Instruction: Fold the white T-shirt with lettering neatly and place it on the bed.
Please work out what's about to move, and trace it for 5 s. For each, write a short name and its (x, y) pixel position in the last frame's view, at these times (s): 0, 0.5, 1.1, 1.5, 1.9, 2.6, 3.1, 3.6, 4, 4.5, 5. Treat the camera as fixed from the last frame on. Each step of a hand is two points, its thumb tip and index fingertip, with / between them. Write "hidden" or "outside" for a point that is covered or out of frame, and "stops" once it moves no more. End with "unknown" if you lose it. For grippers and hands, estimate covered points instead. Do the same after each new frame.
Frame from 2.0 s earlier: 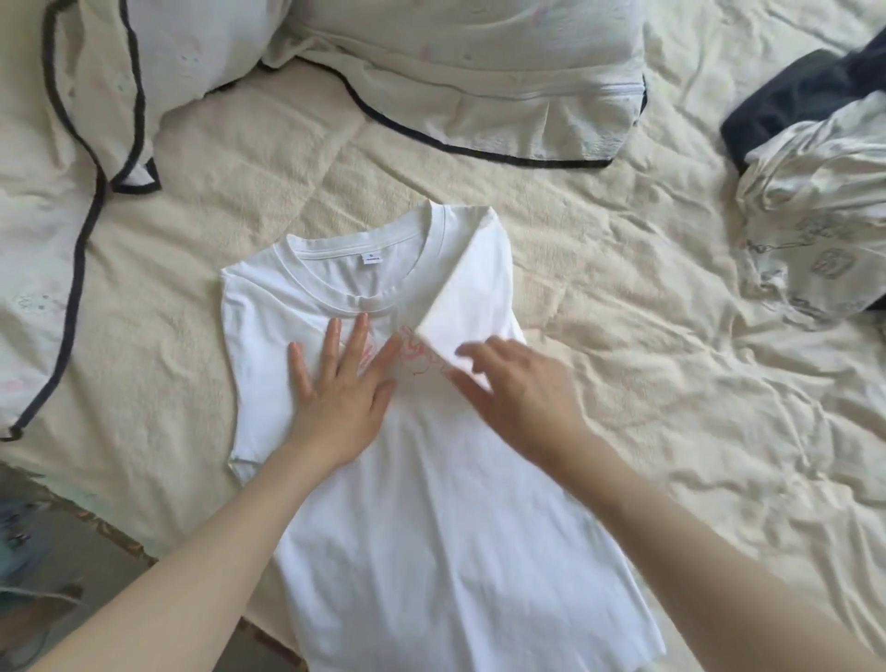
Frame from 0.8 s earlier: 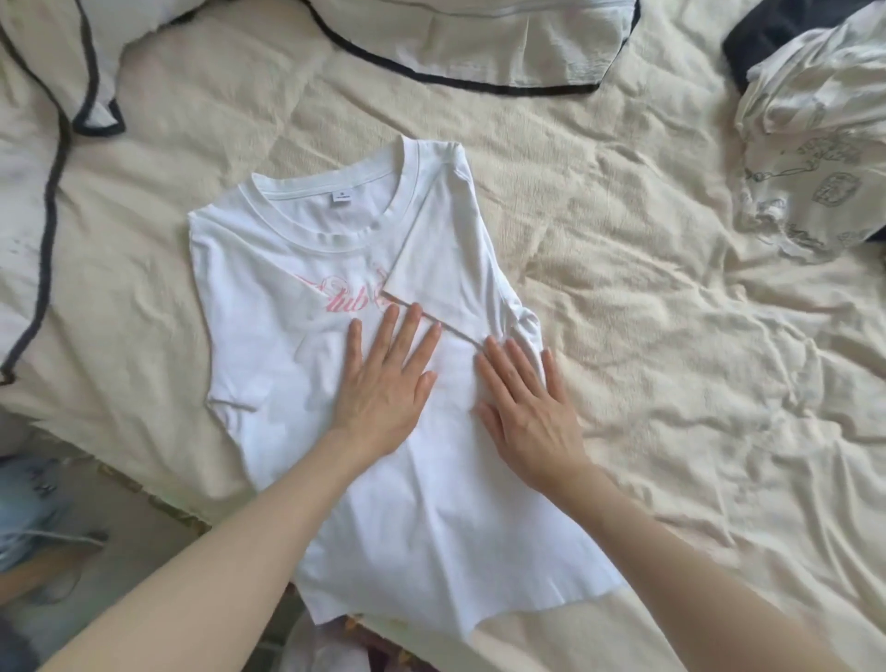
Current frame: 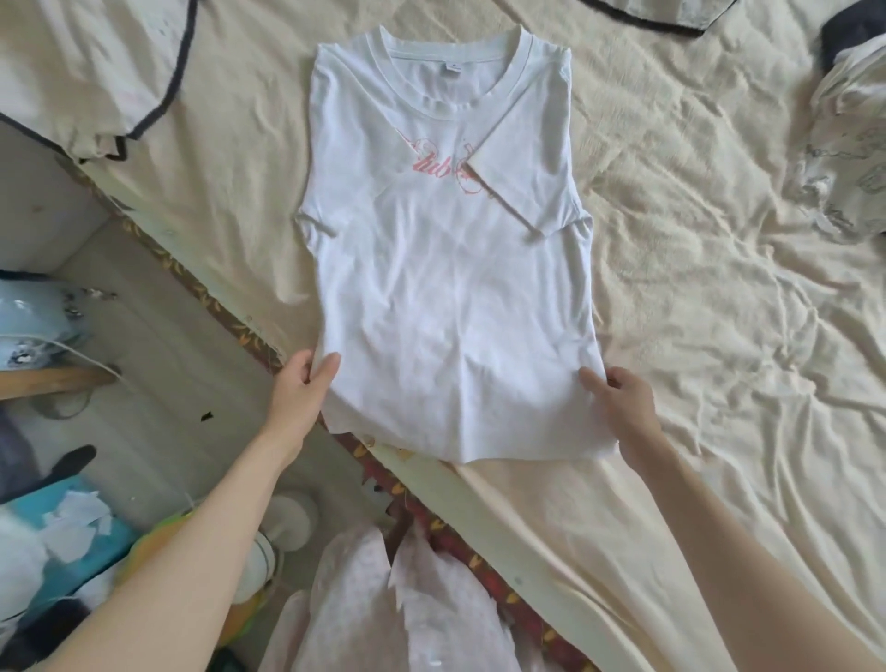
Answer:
white T-shirt with pink lettering: (454, 256) (448, 319) (450, 249) (452, 237) (454, 222) (455, 225) (454, 225) (505, 201) (532, 217) (532, 226) (533, 224)
left hand: (339, 354)/(338, 360) (294, 459)/(291, 483) (270, 252)/(268, 251) (310, 249)/(308, 254) (287, 125)/(285, 122) (305, 165)/(297, 169) (319, 270)/(305, 269) (456, 207)/(454, 206) (547, 306)/(551, 287) (474, 330)/(494, 311) (521, 281)/(538, 239)
right hand: (581, 371)/(582, 380) (607, 462)/(618, 487) (640, 272)/(632, 270) (599, 265)/(601, 269) (609, 149)/(612, 146) (599, 171)/(621, 156) (452, 322)/(454, 287) (552, 277)/(530, 274) (599, 272)/(587, 280) (598, 303)/(594, 309) (544, 308)/(542, 304)

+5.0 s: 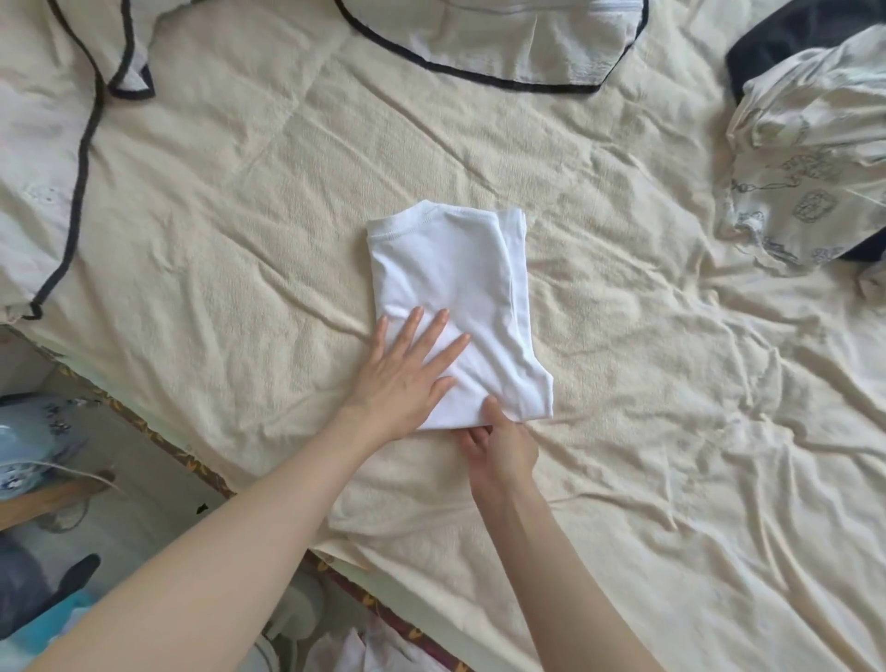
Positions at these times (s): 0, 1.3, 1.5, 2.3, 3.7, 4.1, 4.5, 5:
white T-shirt with pink lettering: (454, 313) (488, 443) (503, 505) outside outside outside outside outside
left hand: (451, 374)/(463, 325) (394, 448)/(397, 448) (398, 627)/(401, 611) outside unknown
right hand: (478, 401)/(478, 393) (646, 574)/(637, 568) outside unknown

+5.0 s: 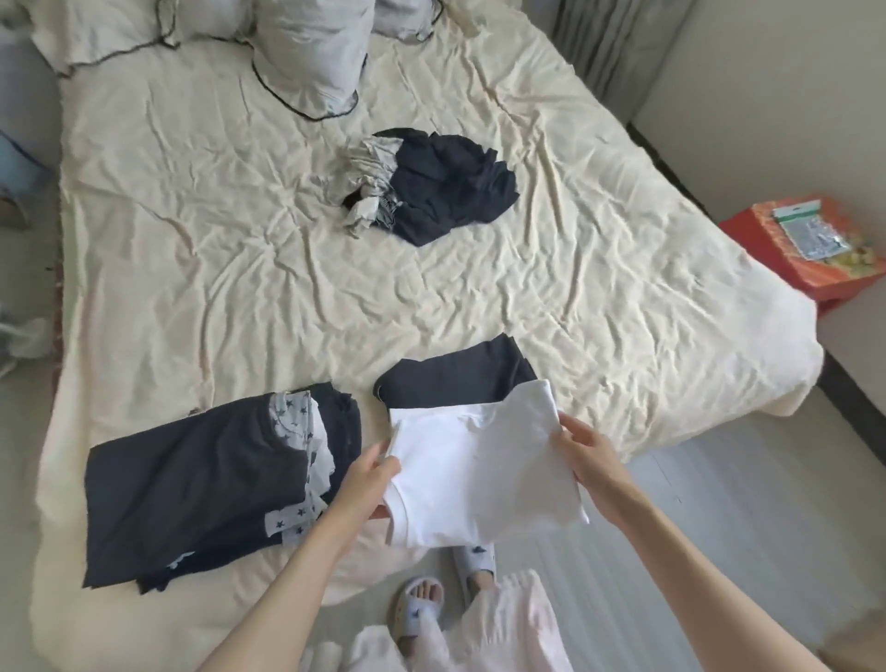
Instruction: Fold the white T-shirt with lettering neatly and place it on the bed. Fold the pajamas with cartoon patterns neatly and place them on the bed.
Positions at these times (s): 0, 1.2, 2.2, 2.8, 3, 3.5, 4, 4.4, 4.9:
white T-shirt with pink lettering: (482, 467) (465, 399) (469, 387) stops
left hand: (395, 463)/(404, 439) (443, 434)/(433, 390) outside outside outside outside outside outside (104, 161)/(135, 150)
right hand: (558, 443)/(532, 416) (500, 410)/(486, 379) (82, 617)/(51, 545) outside outside outside outside outside (169, 182)/(205, 177)

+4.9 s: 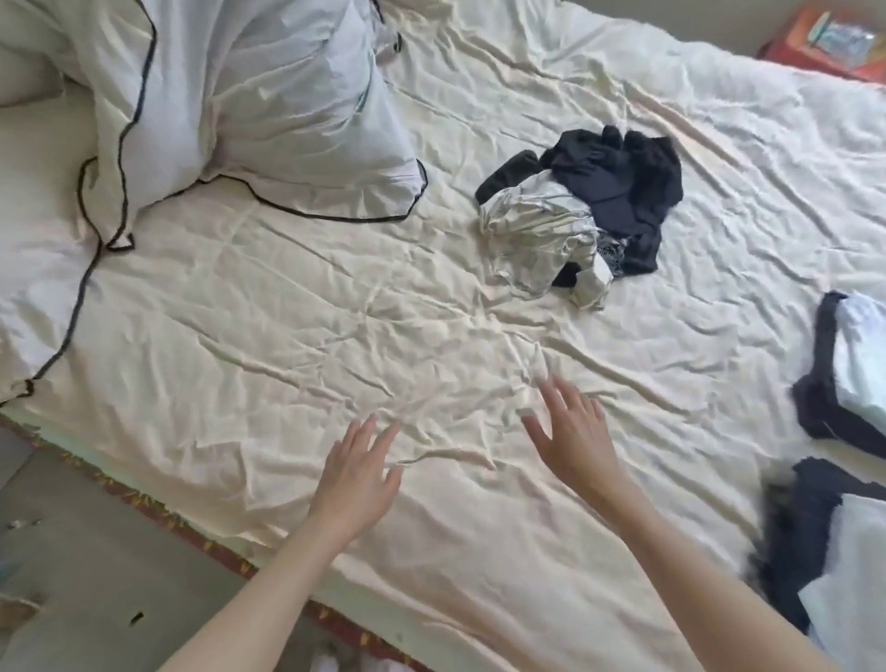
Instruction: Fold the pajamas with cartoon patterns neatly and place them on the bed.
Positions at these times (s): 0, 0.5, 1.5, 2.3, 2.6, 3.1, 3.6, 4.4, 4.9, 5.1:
cream cartoon-patterned pajama top: (541, 236) (541, 236) (544, 236) (40, 412) outside (269, 474) (329, 441) (342, 464) (337, 468) (335, 463)
left hand: (399, 459)/(397, 412) (437, 397)/(427, 341) (501, 266)/(489, 203) unknown
right hand: (525, 415)/(539, 374) (563, 243)/(574, 220) (587, 178)/(579, 190) (107, 58)/(100, 105) unknown

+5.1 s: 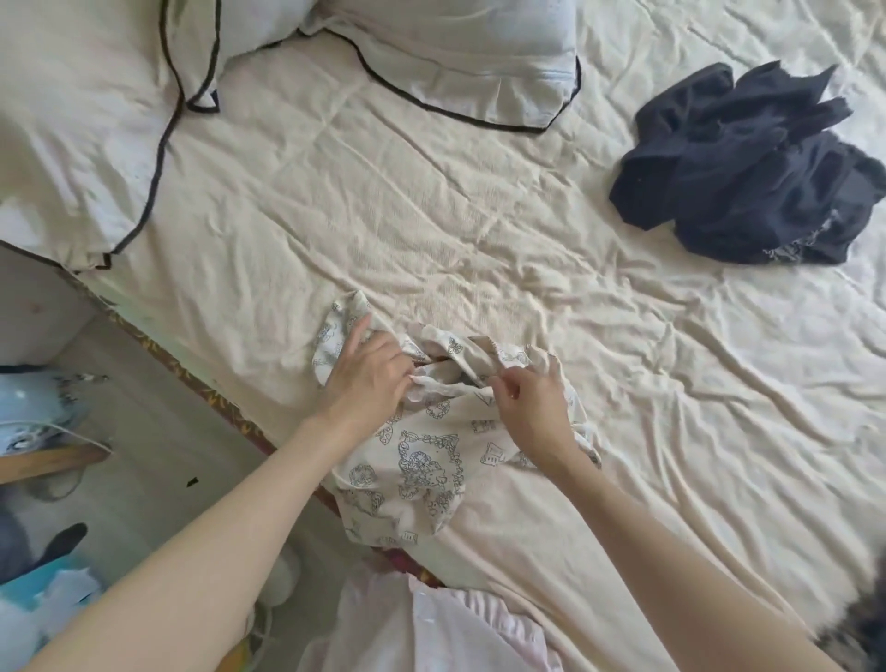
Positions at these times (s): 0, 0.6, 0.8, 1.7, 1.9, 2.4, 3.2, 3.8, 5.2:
cream cartoon-patterned pajama top: (432, 423) (406, 516) (421, 567) hidden hidden hidden hidden hidden hidden
left hand: (408, 371)/(405, 369) (459, 447)/(476, 433) (376, 213)/(445, 86) unknown
right hand: (495, 371)/(500, 395) (538, 360)/(533, 366) (667, 82)/(618, 198) unknown

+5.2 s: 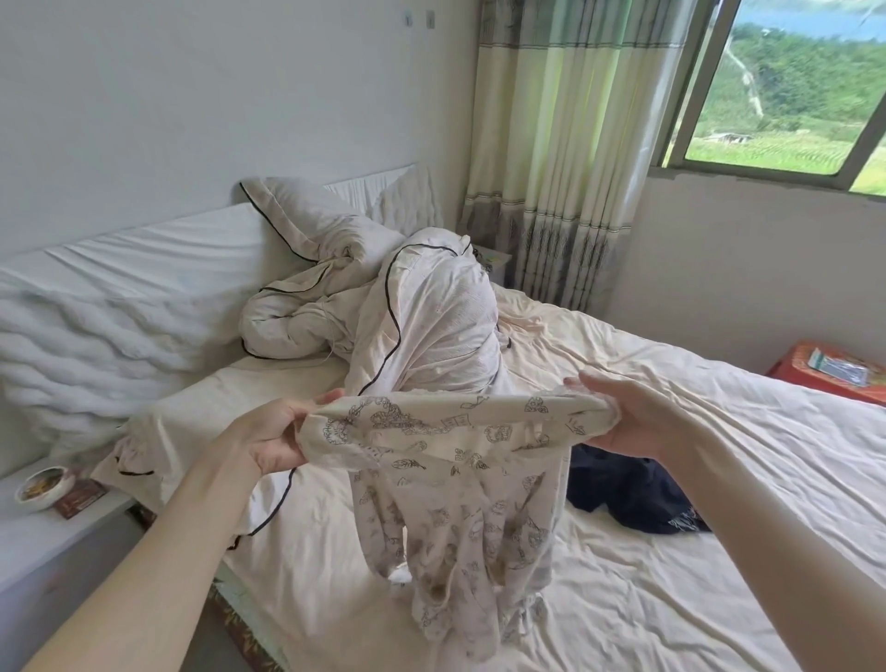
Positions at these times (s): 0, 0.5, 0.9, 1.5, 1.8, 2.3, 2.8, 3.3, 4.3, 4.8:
cream cartoon-patterned pajama top: (460, 506) (457, 536) (452, 477) (454, 440) (426, 445) (427, 434) (445, 453) (440, 480) (475, 487) (480, 509)
left hand: (335, 417)/(346, 399) (362, 465)/(369, 472) (350, 346)/(372, 345) (341, 244)/(350, 274) (332, 248)/(338, 276) (318, 267)/(343, 277) (332, 295)/(347, 300) (346, 327)/(343, 350) (363, 394)/(359, 391) (355, 406)/(338, 409)
right hand: (572, 382)/(555, 382) (546, 459)/(550, 458) (563, 347)/(547, 351) (577, 262)/(545, 276) (527, 334)/(503, 343) (502, 374)/(498, 368) (536, 367)/(512, 377) (545, 368)/(548, 376) (552, 359)/(560, 355) (573, 382)/(574, 382)

